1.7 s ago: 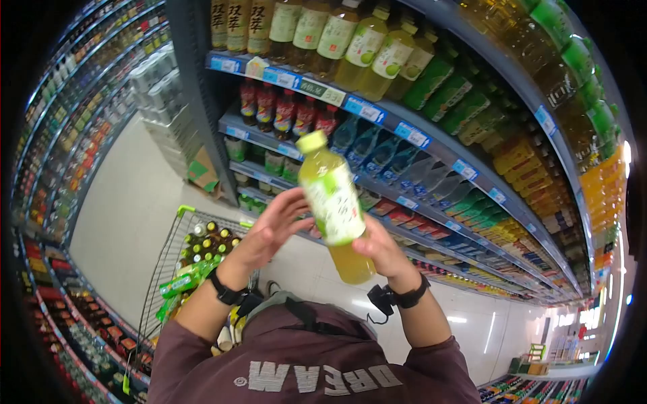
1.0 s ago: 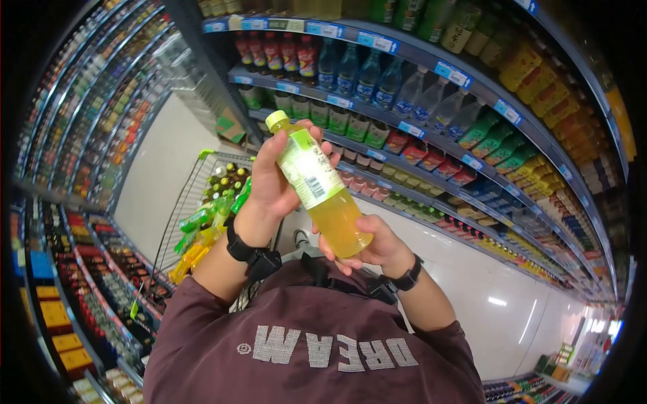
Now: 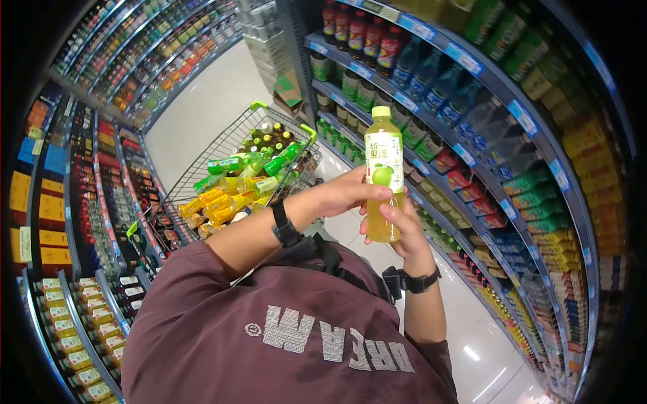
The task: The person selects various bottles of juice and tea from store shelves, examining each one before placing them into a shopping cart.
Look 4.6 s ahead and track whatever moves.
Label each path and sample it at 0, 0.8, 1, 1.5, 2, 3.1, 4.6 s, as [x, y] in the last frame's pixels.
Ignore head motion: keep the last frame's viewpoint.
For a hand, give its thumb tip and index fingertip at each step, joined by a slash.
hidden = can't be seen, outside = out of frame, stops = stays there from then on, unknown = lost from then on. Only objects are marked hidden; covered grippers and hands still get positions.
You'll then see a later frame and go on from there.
green-capped pomelo tea bottle: [384, 174] [282, 138] [284, 136] [284, 137] [264, 128] stops
green-capped pomelo tea bottle: outside outside outside outside outside [335, 134] [248, 129]
left hand: [385, 188]/[396, 180] [278, 148]/[276, 138] [280, 146]/[280, 134] [277, 148]/[278, 135] [280, 129]/[282, 119] [330, 87]/[345, 87] [249, 142]/[243, 132]
right hand: [379, 206]/[368, 188] [393, 194]/[404, 183] [388, 183]/[399, 173] [417, 17]/[441, 13] outside [344, 180]/[339, 157] [396, 270]/[394, 272]

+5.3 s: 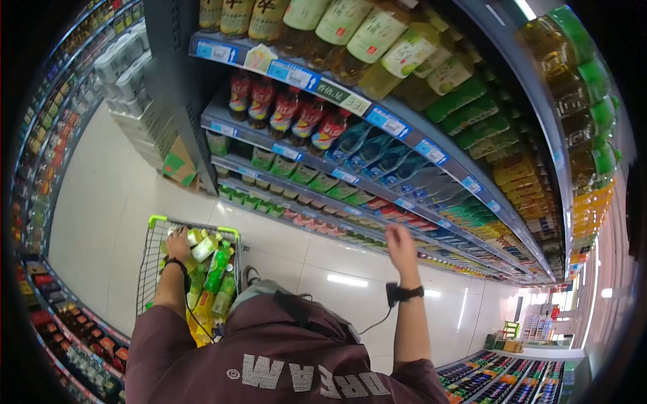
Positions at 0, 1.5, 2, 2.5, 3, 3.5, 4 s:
green-capped pomelo tea bottle: [402, 60] [330, 251] [346, 299] [343, 319] [316, 293] [191, 266] [151, 259]
left hand: [186, 245]/[184, 227] [354, 237]/[352, 224] [374, 301]/[372, 292] [381, 336]/[383, 314] [352, 315]/[340, 297] [213, 280]/[199, 270] [157, 265]/[149, 260]
right hand: [388, 234]/[389, 229] [377, 288]/[360, 262] [409, 321]/[379, 329] [406, 342]/[380, 351] [377, 322]/[352, 319] [328, 272]/[326, 263] [406, 177]/[401, 170]

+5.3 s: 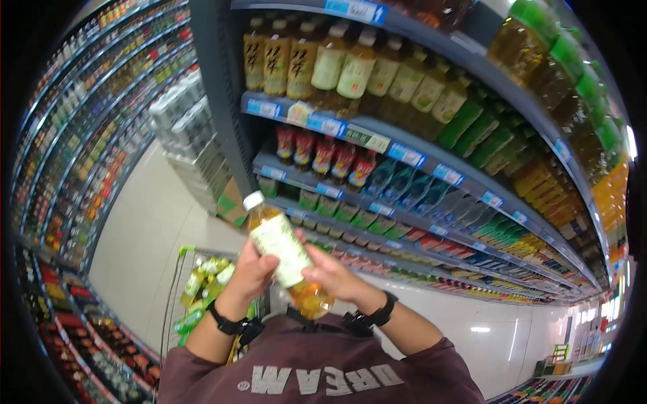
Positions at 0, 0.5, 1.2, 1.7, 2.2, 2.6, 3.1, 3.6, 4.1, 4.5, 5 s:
white-capped tea bottle with pale label: [286, 255] [319, 279] [333, 341] [243, 302] [197, 282] [171, 281] stops
white-capped tea bottle with pale label: [355, 76] [355, 76] [355, 76] [355, 76] [355, 76] [351, 72] [253, 245] [292, 266] [267, 304] [198, 307] [197, 279]
left hand: [274, 257]/[282, 221] [290, 256]/[302, 239] [291, 327]/[315, 309] [256, 302]/[243, 298] [200, 295]/[195, 280] [217, 259]/[215, 246] [221, 223]/[257, 203] [256, 249]/[276, 234] [264, 295]/[272, 294] [210, 309]/[204, 306] [199, 292]/[191, 276]
right hand: [299, 273]/[290, 243] [367, 295]/[331, 314] [356, 325]/[342, 354] [337, 313]/[332, 306] [355, 118]/[373, 103] [330, 89]/[354, 76] [293, 229]/[256, 246] [327, 266]/[310, 267] [320, 307]/[316, 309] [350, 239]/[345, 240] [325, 91]/[347, 81]

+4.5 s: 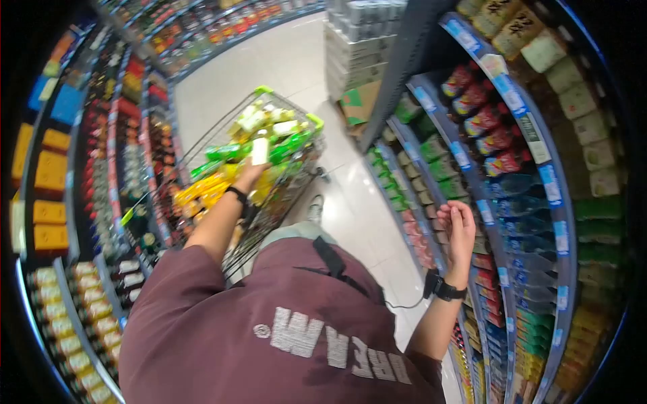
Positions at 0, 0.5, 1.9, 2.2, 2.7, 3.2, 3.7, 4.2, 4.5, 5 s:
white-capped tea bottle with pale label: [260, 156] [279, 133] hidden [271, 135] [271, 135] hidden hidden hidden hidden hidden
white-capped tea bottle with pale label: [540, 53] [540, 53] [396, 119] [383, 169] [331, 179] [248, 141] [264, 124] [256, 118] stops
yellow-label tea bottle with black characters: [518, 32] [518, 32] [518, 32] [518, 32] [518, 32] [518, 32] [518, 32] [529, 22] [391, 32] [365, 91]
left hand: [269, 166]/[265, 160] [271, 146]/[274, 127] [400, 91]/[412, 105] [359, 99]/[393, 125] [318, 148]/[346, 163] [259, 148]/[250, 144] [267, 120]/[270, 113] [311, 96]/[317, 89] [312, 6]/[364, 23] [356, 47]/[367, 55]
right hand: [454, 207]/[448, 203] [531, 63]/[552, 75] [380, 162]/[405, 141] [425, 194]/[373, 190] [370, 192]/[335, 204] [382, 220]/[388, 220] [506, 51]/[528, 60] [497, 22]/[536, 33] [403, 35]/[389, 37] [358, 131]/[394, 100]

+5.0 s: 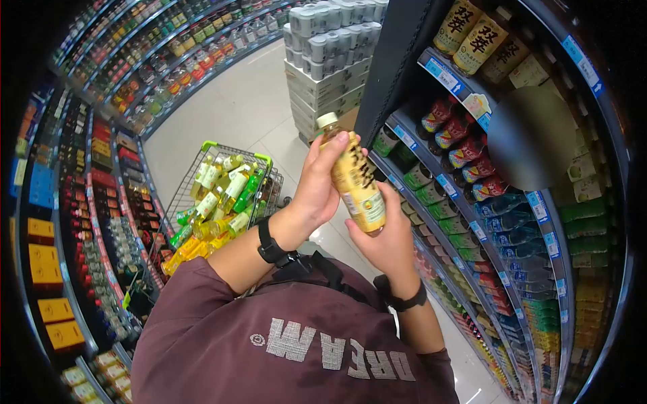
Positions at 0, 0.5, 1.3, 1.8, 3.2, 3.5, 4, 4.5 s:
yellow-label tea bottle with black characters: [353, 176] [333, 219] [229, 207] hidden hidden hidden [232, 214] [232, 214]
yellow-label tea bottle with black characters: [480, 42] [480, 42] [480, 42] [488, 36] [315, 190] [289, 213] [268, 224] [223, 175]
left hand: [337, 133]/[347, 132] [324, 199]/[335, 190] [231, 217]/[226, 199] [266, 174]/[271, 158] [298, 164]/[322, 153] [268, 201]/[287, 184] [261, 205]/[273, 212] [227, 183]/[224, 171]
right hand: [353, 220]/[383, 181] [354, 257]/[359, 230] [397, 147]/[401, 141] [464, 39]/[486, 51] [349, 210]/[308, 226] [309, 252]/[314, 232] [301, 266]/[307, 259] [382, 175]/[389, 165]

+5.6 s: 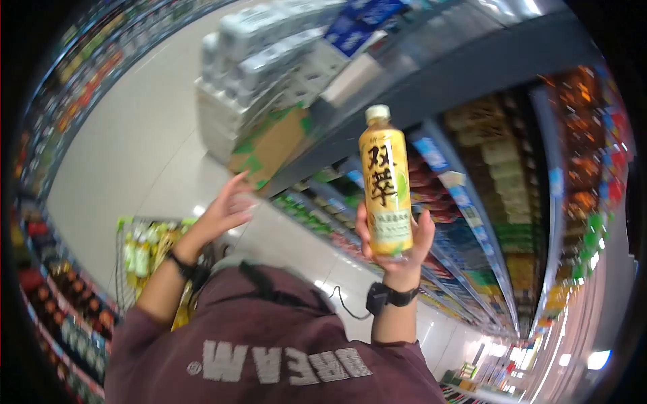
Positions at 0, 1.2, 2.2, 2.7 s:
yellow-label tea bottle with black characters: [385, 184] [227, 228] hidden hidden
wire shopping cart with green corners: [157, 263] [157, 263] [146, 301] [127, 291]
left hand: [247, 219]/[244, 175] [228, 228]/[234, 223] [208, 308]/[209, 318] [204, 303]/[201, 313]
right hand: [424, 207]/[380, 182] [267, 219]/[274, 234] outside unknown

